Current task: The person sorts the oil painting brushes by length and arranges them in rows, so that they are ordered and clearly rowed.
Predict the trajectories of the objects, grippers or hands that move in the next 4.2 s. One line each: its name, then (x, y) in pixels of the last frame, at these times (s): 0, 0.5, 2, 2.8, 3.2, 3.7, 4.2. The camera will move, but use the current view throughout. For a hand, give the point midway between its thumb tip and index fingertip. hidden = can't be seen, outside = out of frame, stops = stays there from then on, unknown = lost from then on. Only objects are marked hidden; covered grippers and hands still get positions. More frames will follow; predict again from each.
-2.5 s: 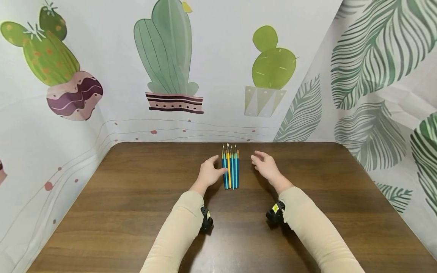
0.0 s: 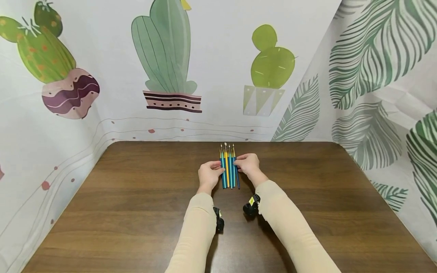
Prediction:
dark blue paintbrush: (237, 168) (239, 168) (270, 159) (275, 160) stops
right hand: (236, 161) (238, 159) (271, 150) (275, 152) (275, 152) (275, 152) (276, 148)

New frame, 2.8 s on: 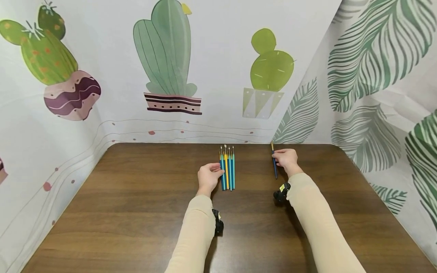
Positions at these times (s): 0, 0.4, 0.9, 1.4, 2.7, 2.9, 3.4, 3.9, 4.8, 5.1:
right hand: (275, 154) (274, 154) (274, 154) (276, 149) (247, 152) (245, 152) (241, 153) (239, 155) (232, 158) (234, 157)

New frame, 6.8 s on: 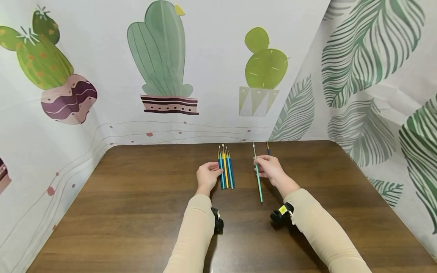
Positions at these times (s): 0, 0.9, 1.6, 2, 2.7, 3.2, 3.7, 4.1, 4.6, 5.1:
long mint green paintbrush: (257, 173) (272, 185) (277, 192) (280, 196) (284, 203) (285, 206) stops
right hand: (256, 160) (269, 169) (275, 178) (278, 182) (280, 187) (281, 191) (280, 191) (280, 187) (275, 178) (259, 165)

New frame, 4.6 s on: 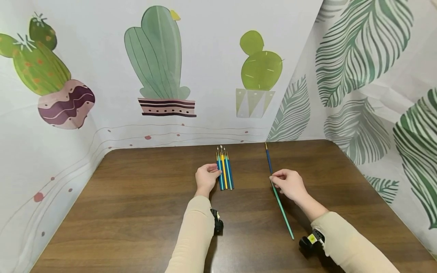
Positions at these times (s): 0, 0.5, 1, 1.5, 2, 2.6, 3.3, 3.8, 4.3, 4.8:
dark blue paintbrush: (230, 169) (230, 169) (230, 169) (230, 169) (230, 169) (230, 171) (233, 170) (235, 169) (238, 169) (245, 166)
right hand: (272, 178) (257, 165) (240, 156) (232, 154) (231, 157) (227, 161) (231, 159) (235, 156) (237, 157) (244, 156)

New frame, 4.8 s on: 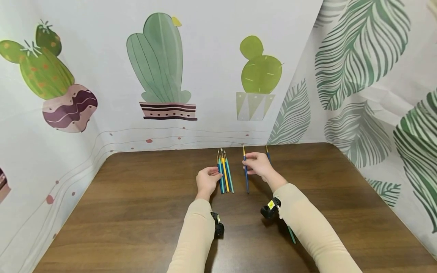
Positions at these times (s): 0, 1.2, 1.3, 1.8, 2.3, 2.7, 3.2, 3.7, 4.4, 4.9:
dark blue paintbrush: (246, 169) (264, 164) (266, 164) (272, 162) (273, 161) (273, 161) (272, 161) stops
right hand: (245, 159) (265, 154) (266, 153) (273, 153) (274, 152) (274, 153) (272, 154) (272, 154) (271, 154) (268, 155)

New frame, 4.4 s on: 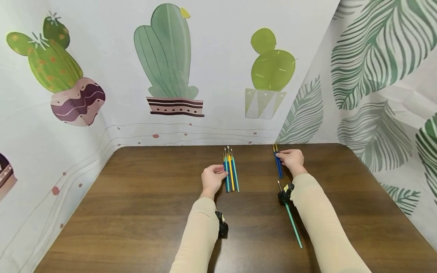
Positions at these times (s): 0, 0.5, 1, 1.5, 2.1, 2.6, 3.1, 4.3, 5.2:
right hand: (280, 154) (277, 155) (278, 156) (280, 155) (281, 150) (270, 150) (258, 154) (241, 157) (237, 158)

